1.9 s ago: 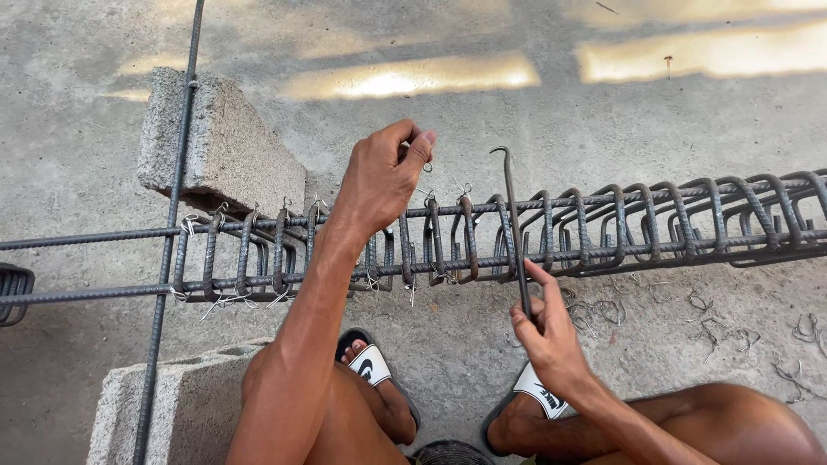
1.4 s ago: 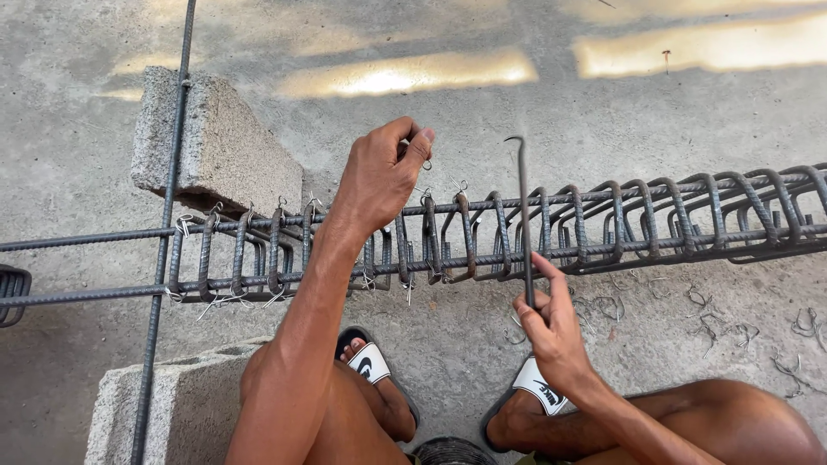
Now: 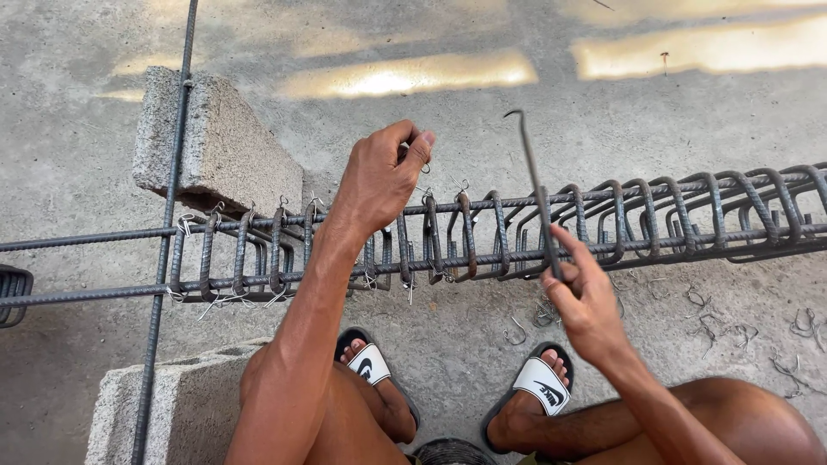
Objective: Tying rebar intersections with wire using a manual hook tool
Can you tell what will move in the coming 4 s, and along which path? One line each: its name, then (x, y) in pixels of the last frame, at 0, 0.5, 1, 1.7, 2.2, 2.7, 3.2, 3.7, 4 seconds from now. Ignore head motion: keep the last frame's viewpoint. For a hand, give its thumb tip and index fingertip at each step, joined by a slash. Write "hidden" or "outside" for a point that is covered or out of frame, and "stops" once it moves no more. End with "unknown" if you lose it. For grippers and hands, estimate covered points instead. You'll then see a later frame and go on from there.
metal rebar tying hook tool: (539, 200) (583, 201) (605, 218) stops
piece of tie wire: (425, 164) (437, 172) (510, 183) (519, 179) (528, 149) (514, 150) (500, 218) (516, 147) (519, 155)
left hand: (431, 136)/(426, 163) (439, 143)/(436, 168) (505, 182)/(506, 206) (518, 174)/(511, 204) (521, 153)/(513, 168) (501, 144)/(504, 179) (484, 218)/(468, 254) (506, 169)/(524, 176) (512, 169)/(537, 167)
right hand: (550, 284)/(550, 229) (554, 273)/(594, 219) (549, 222)/(550, 182) (508, 184)/(500, 191) (514, 168)/(515, 161) (504, 180)/(519, 178) (524, 215)/(527, 222) (566, 190)/(563, 173) (514, 214)/(513, 205)

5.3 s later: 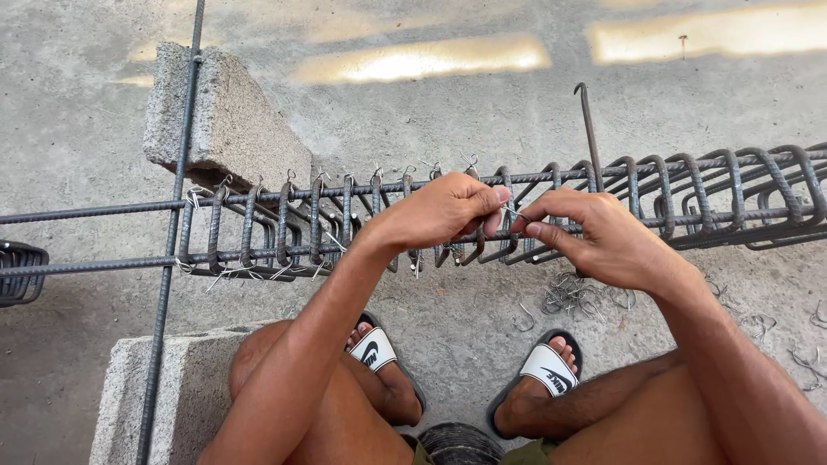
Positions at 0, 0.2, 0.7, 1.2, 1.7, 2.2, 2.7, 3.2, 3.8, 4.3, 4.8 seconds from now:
piece of tie wire: (512, 211) (513, 211) (511, 212) (512, 198) (519, 204) (520, 184) (521, 186) (526, 194) (527, 197) (523, 203) (531, 222)
left hand: (505, 188)/(493, 237) (508, 191)/(490, 235) (512, 202)/(483, 236) (516, 186)/(493, 212) (512, 192)/(489, 213) (507, 170)/(491, 212) (501, 173)/(485, 217) (508, 194)/(479, 232) (496, 185)/(509, 222) (502, 195)/(484, 235) (510, 221)/(482, 257)
right hand: (531, 225)/(521, 232) (524, 218)/(519, 237) (516, 218)/(538, 239) (517, 198)/(537, 227) (526, 200)/(547, 242) (539, 197)/(540, 184) (542, 197)/(545, 186) (560, 184)/(548, 191) (566, 180)/(556, 191) (567, 180)/(559, 190) (566, 195)/(561, 204)

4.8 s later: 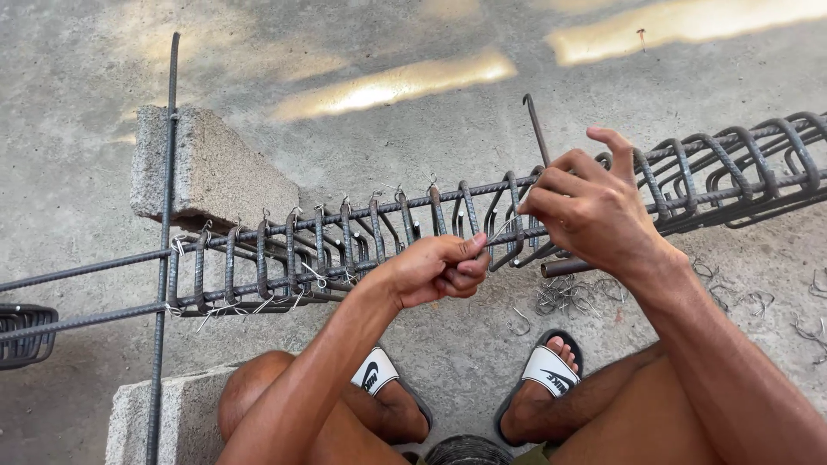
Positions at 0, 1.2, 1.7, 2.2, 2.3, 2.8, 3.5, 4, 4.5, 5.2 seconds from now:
piece of tie wire: (501, 227) (488, 197) (470, 201) (464, 207) (467, 209) (463, 199) (449, 195) (464, 175) (451, 187) (468, 191)
left hand: (481, 229)/(457, 267) (449, 178)/(462, 194) (476, 177)/(467, 210) (475, 192)/(445, 225) (477, 195)/(446, 227) (467, 174)/(450, 212) (437, 162)/(443, 206) (427, 141)/(464, 162) (436, 151)/(465, 189) (457, 172)/(445, 150)
right hand: (534, 197)/(530, 206) (520, 211)/(523, 203) (475, 199)/(495, 241) (471, 214)/(492, 232) (470, 215)/(493, 232) (469, 197)/(498, 212) (456, 191)/(480, 199) (476, 187)/(486, 192) (476, 206)/(486, 212) (506, 204)/(508, 209)

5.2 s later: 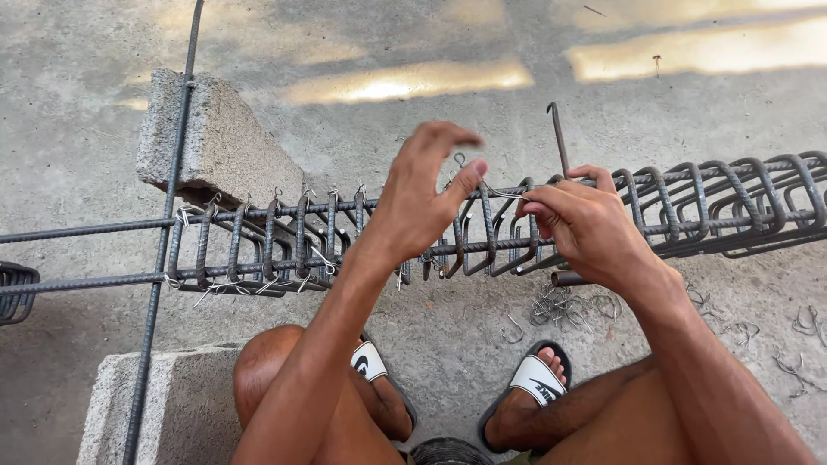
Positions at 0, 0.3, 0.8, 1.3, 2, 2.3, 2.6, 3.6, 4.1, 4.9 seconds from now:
piece of tie wire: (491, 190) (501, 201) (510, 203) (517, 200) (514, 193) (509, 210) (508, 221) (494, 273) (491, 266) (481, 266)
left hand: (486, 168)/(473, 146) (503, 205)/(469, 204) (503, 196)/(460, 232) (507, 197)/(471, 221) (494, 165)/(474, 184) (461, 164)/(442, 169) (464, 168)/(444, 180) (446, 231)/(430, 234) (447, 233)/(446, 228) (443, 239)/(440, 231)
right hand: (528, 206)/(529, 212) (528, 208)/(527, 217) (521, 211)/(526, 218) (532, 208)/(541, 215) (549, 200)/(545, 197) (565, 221)/(570, 235) (553, 227)/(562, 231) (543, 296)/(550, 294) (510, 278)/(513, 280) (493, 274)/(500, 274)

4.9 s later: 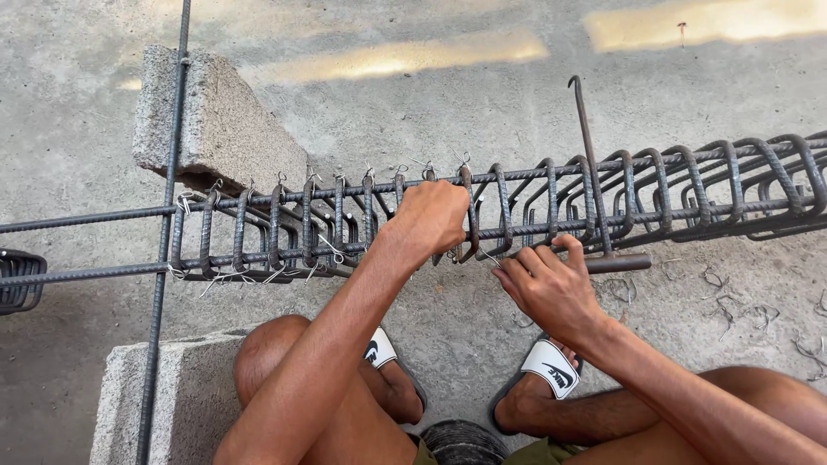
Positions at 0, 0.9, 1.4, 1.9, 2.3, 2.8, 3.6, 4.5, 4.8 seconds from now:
metal rebar tying hook tool: (593, 173) (593, 173) (593, 173) (593, 173) (593, 173) (593, 173) (586, 176) (591, 173) (618, 175)
left hand: (449, 227)/(446, 218) (442, 213)/(450, 216) (456, 223)/(466, 207) (468, 243)/(457, 213) (488, 246)/(452, 208) (497, 246)/(454, 212) (487, 238)/(462, 220) (478, 218)/(466, 208) (476, 218)/(467, 208)
right hand: (502, 264)/(509, 264) (502, 258)/(502, 259) (511, 252)/(505, 253) (503, 259)/(501, 248) (499, 255)/(488, 230) (507, 251)/(493, 227) (565, 213)/(572, 187) (594, 230)/(604, 177) (628, 238)/(635, 191)

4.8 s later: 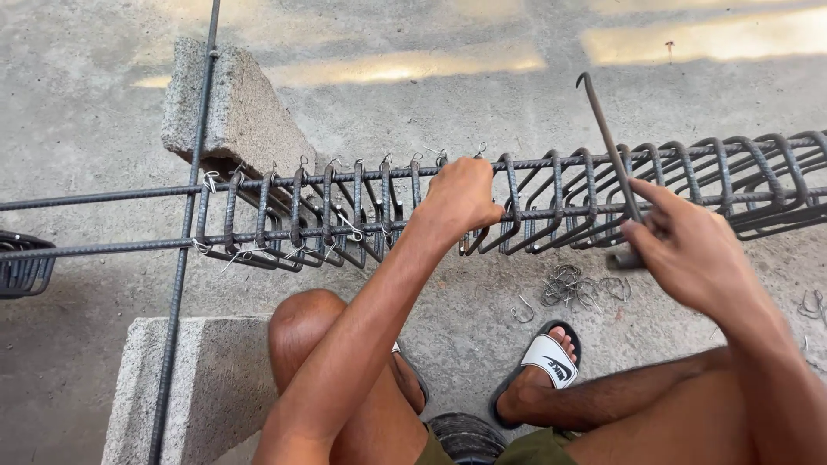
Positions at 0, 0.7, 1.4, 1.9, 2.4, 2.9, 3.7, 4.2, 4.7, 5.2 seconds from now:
metal rebar tying hook tool: (618, 165) (564, 310) (560, 213) (522, 205) (522, 203) (520, 210) (501, 219) stops
left hand: (481, 210)/(473, 201) (485, 208)/(482, 204) (504, 213)/(486, 219) (495, 235)/(489, 232) (495, 231)/(484, 231) (489, 219)/(478, 217) (488, 234)/(475, 225) (484, 237)/(473, 225) (489, 233)/(470, 232) (486, 232)/(467, 231)
right hand: (626, 226)/(633, 184) (655, 389)/(619, 329) (571, 282)/(572, 241) (536, 269)/(533, 231) (538, 269)/(538, 233) (529, 273)/(529, 234) (511, 284)/(513, 244) (510, 285)/(510, 245) (502, 285)/(510, 243) (498, 287)/(506, 246)

